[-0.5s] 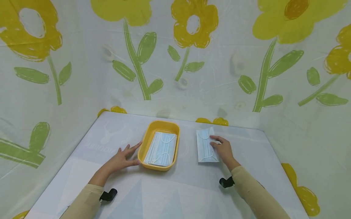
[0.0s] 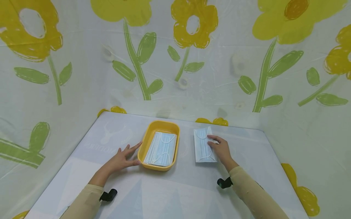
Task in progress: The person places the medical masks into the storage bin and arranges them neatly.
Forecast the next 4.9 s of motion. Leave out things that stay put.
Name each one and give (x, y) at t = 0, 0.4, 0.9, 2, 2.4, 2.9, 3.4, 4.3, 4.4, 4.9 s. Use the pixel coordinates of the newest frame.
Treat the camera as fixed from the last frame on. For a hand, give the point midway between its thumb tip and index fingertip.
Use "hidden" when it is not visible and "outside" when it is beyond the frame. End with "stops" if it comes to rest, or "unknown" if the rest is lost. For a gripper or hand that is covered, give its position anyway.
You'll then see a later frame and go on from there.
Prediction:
light blue medical mask: (205, 145) (203, 144) (199, 144) (193, 144) (189, 144) (185, 144) (180, 145) (172, 144) (171, 144) (167, 144)
right hand: (208, 140) (206, 139) (202, 139) (196, 137) (192, 137) (187, 138) (182, 138) (174, 137) (173, 137) (170, 137)

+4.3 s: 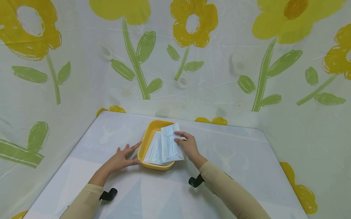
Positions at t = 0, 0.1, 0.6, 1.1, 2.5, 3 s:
light blue medical mask: (172, 144) (171, 143) (167, 143) (163, 144) (162, 146) (163, 147)
right hand: (173, 136) (173, 136) (169, 136) (166, 137) (170, 137) (175, 136)

